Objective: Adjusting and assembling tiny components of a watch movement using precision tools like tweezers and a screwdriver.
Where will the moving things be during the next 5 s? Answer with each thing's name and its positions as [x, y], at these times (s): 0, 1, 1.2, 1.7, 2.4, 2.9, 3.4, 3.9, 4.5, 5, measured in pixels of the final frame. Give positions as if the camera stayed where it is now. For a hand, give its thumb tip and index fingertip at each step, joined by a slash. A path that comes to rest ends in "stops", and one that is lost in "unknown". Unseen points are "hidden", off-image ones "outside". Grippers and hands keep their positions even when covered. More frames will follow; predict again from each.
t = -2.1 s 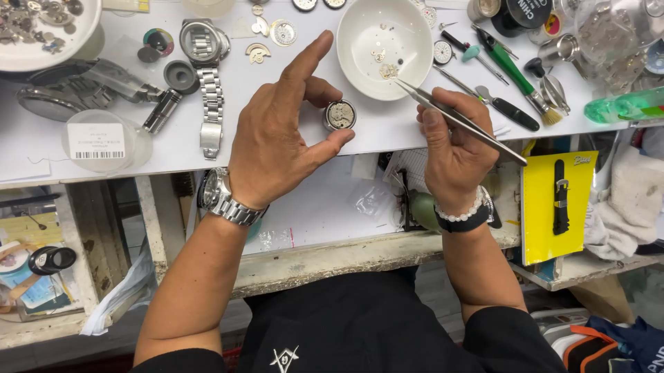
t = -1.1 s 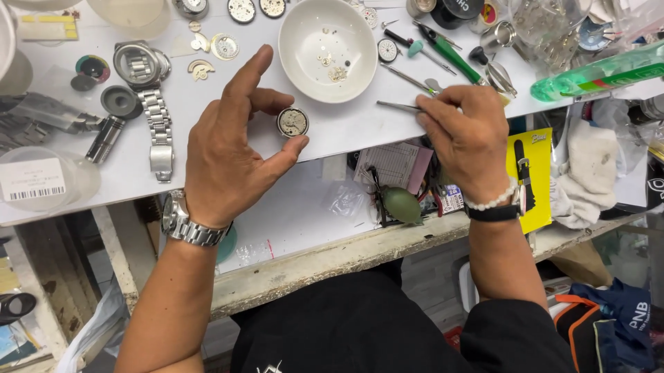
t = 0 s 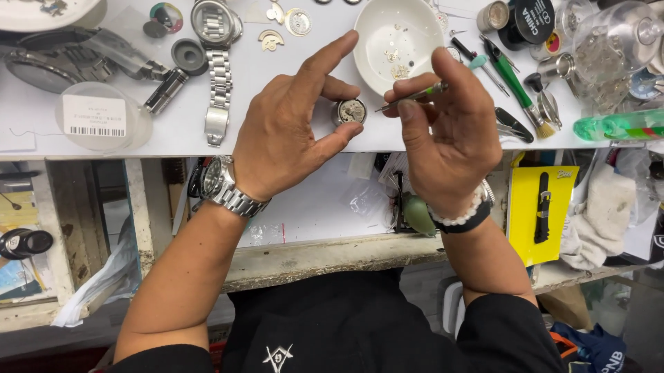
small screwdriver with green band: [413, 96] [384, 102] [384, 101] [383, 102] [379, 101] [374, 104] [379, 102] stops
right hand: [406, 99]/[448, 58] [383, 102]/[407, 72] [383, 102]/[407, 69] [384, 102]/[408, 69] [382, 97]/[401, 68] [376, 95]/[396, 68] [375, 98]/[395, 69] [393, 96]/[408, 61] [392, 99]/[405, 63] [379, 98]/[400, 72]

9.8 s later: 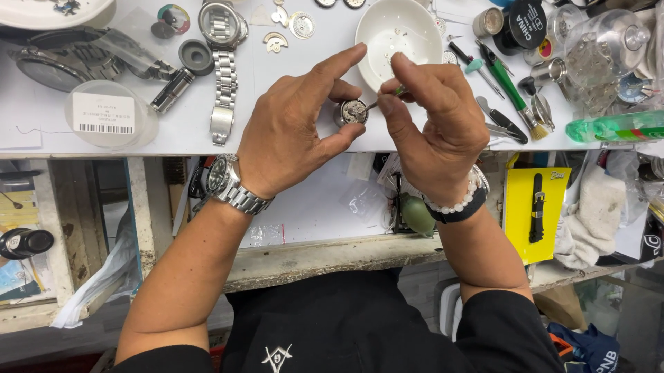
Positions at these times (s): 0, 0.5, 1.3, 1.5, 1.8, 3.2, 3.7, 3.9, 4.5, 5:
steel tweezers: [496, 130] [496, 130] [496, 130] [498, 121] [624, 141] [494, 133] [529, 159] [557, 173] [569, 166] [569, 166]
small screwdriver with green band: [383, 98] [382, 99] [475, 101] [485, 105] stops
small clear plastic cup: hidden hidden hidden hidden outside outside outside outside outside [432, 42]
left hand: [362, 129]/[358, 51] [360, 129]/[360, 52] [364, 126]/[360, 46] [359, 126]/[366, 46] [365, 125]/[368, 45] [368, 123]/[362, 48] outside outside [313, 2]/outside [376, 73]/outside
right hand: [383, 93]/[402, 64] [384, 97]/[400, 64] [483, 95]/[484, 82] [481, 120]/[481, 105] [551, 135]/[573, 139] [440, 125]/[452, 117] [452, 127]/[464, 118] [453, 131]/[465, 123] [453, 136]/[464, 128] [453, 137]/[465, 131]

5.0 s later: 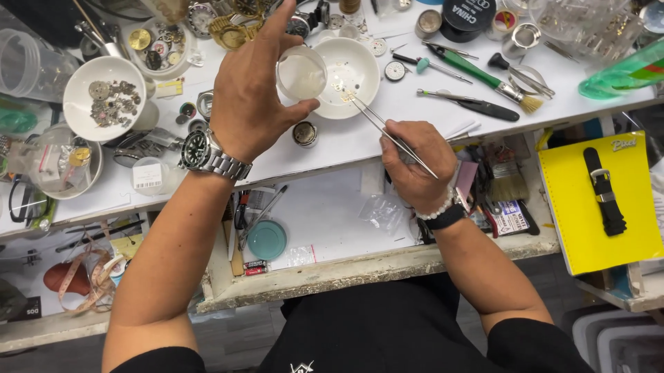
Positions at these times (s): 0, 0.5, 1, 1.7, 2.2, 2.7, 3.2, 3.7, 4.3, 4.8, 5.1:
steel tweezers: [393, 137] [393, 138] [394, 138] [392, 139] [392, 142] [390, 140] [395, 138] [398, 146] [365, 170] [362, 174] [360, 175]
small clear plastic cup: [301, 73] [322, 72] [328, 65] [289, 47] [260, 33] [201, 58] [205, 73] stops
left hand: [312, 103]/[286, 8] [314, 105]/[332, 14] [299, 84]/[338, 28] [332, 24]/[357, 15] [273, 55]/[263, 20] [215, 76]/[200, 30] [243, 66]/[203, 86] [306, 146]/[279, 89] [304, 143]/[269, 86] stops
right hand: [386, 136]/[390, 128] [385, 137]/[391, 127] [386, 137]/[392, 127] [384, 139]/[390, 129] [384, 140]/[388, 130] [384, 140]/[388, 131] [387, 138]/[392, 129] [383, 147]/[389, 128] [351, 168]/[344, 157] [354, 168]/[339, 166] [353, 170]/[339, 167]

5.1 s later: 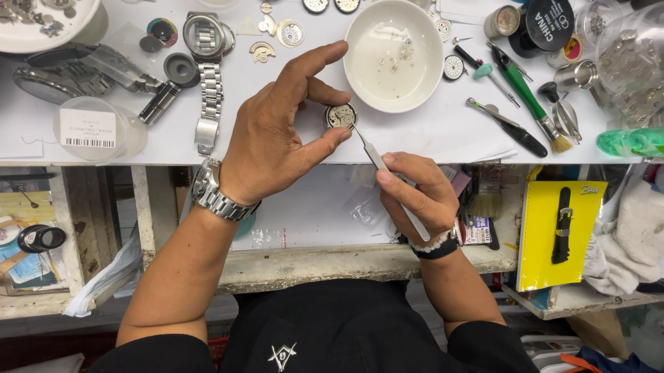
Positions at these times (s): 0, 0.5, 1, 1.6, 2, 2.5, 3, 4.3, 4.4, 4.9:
steel tweezers: [392, 183] [503, 174] [486, 139] [477, 146] stops
small screwdriver with green band: [493, 113] [493, 113] [493, 113] [493, 113] [500, 94] [498, 92] [432, 106] [382, 116] [382, 116] [375, 116]
left hand: [347, 133]/[335, 53] [348, 138]/[341, 55] [353, 137]/[339, 52] [355, 141]/[342, 59] [360, 142]/[342, 62] stops
right hand: [386, 176]/[382, 176] [501, 170]/[493, 146] [464, 134]/[464, 111] [489, 103]/[501, 96] [492, 111]/[489, 97] [488, 89]/[496, 86] [428, 103]/[497, 72] [378, 120]/[410, 92] [377, 121]/[410, 93] [374, 119]/[399, 93]

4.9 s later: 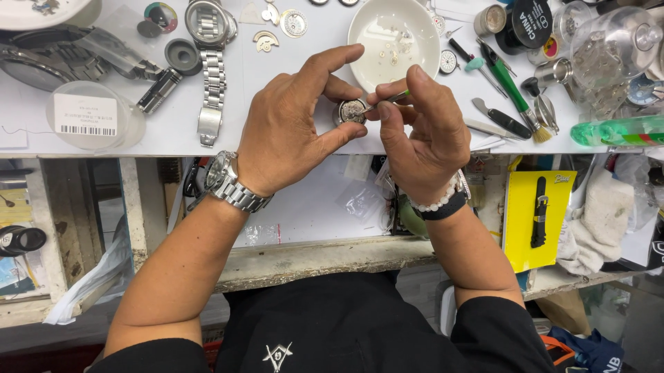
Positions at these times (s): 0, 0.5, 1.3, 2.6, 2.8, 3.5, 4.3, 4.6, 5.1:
small screwdriver with green band: [387, 102] [390, 102] [380, 106] [387, 107] [389, 104] [398, 107] stops
left hand: [366, 132]/[355, 52] [368, 129]/[360, 62] [367, 129]/[360, 65] [367, 129]/[363, 79] stops
right hand: [384, 105]/[416, 76] [384, 108]/[420, 78] [381, 99]/[412, 77] [386, 98]/[414, 73] [395, 97]/[419, 68] [389, 99]/[418, 71] [391, 97]/[418, 75] [390, 97]/[419, 74] [397, 96]/[422, 72]

